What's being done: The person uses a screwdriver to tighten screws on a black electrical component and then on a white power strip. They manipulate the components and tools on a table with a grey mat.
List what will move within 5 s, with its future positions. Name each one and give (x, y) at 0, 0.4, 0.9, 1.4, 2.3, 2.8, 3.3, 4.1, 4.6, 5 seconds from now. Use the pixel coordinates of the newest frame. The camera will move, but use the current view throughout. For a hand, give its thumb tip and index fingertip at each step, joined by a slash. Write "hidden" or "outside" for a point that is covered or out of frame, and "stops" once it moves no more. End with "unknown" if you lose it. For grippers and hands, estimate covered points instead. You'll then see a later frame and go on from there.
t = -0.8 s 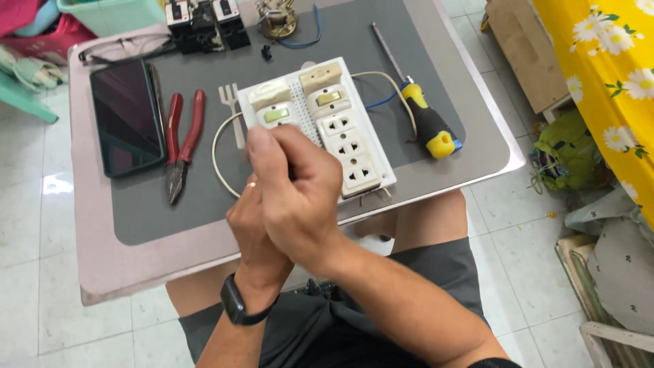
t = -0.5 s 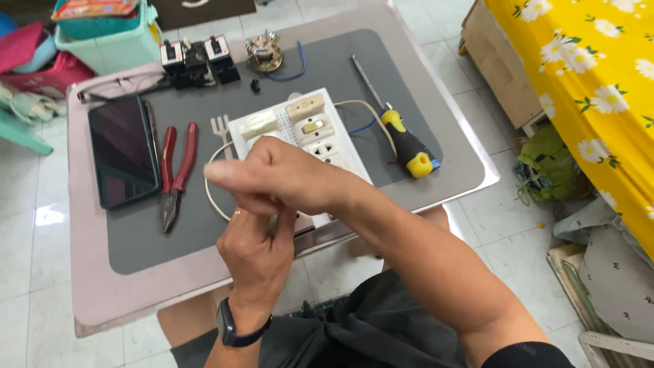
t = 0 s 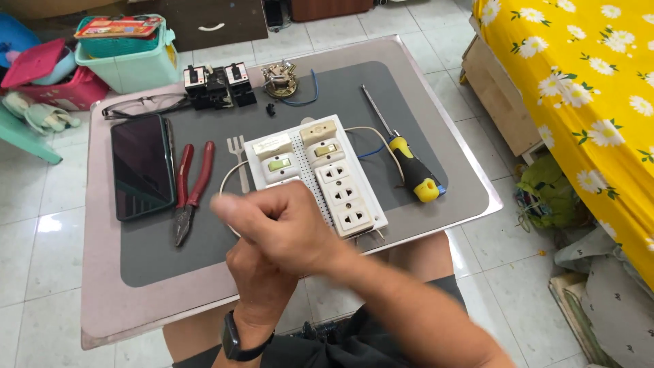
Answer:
small black screwdriver: hidden hidden hidden (281, 217) (273, 231) (275, 231) (271, 238) (274, 266) (261, 267) (279, 199)
left hand: (280, 233)/(270, 232) (273, 223)/(257, 219) (282, 222)/(278, 247) (270, 231)/(272, 236) (291, 270)/(251, 209) (301, 264)/(263, 217) (321, 260)/(258, 199) (313, 263)/(255, 198) (301, 246)/(258, 199) (319, 254)/(257, 198)
right hand: (222, 217)/(278, 241) (222, 222)/(259, 251) (240, 200)/(257, 223) (274, 202)/(317, 220) (269, 216)/(265, 211) (268, 227)/(254, 212) (276, 224)/(242, 213) (274, 218)/(272, 219) (271, 308)/(267, 272) (278, 179)/(285, 186)

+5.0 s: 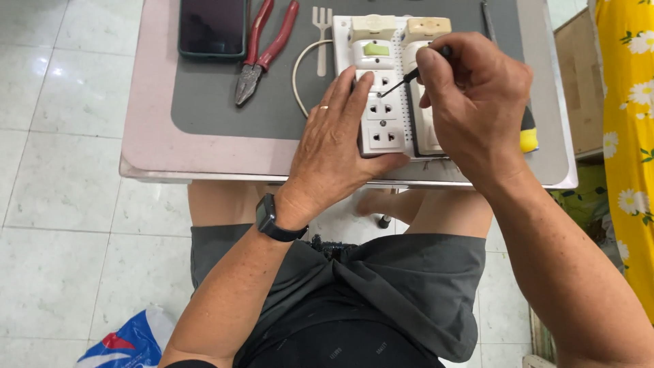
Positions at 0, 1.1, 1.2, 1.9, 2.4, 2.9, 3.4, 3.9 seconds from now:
small black screwdriver: (413, 75) (402, 67) (394, 66) (387, 78) (389, 80) (393, 60) (388, 86) (386, 87)
right hand: (427, 47)/(426, 61) (402, 44)/(427, 60) (383, 30)/(432, 61) (395, 55)/(367, 44) (398, 57)/(378, 44) (368, 62)/(381, 32) (393, 55)/(378, 47) (392, 59)/(369, 48)

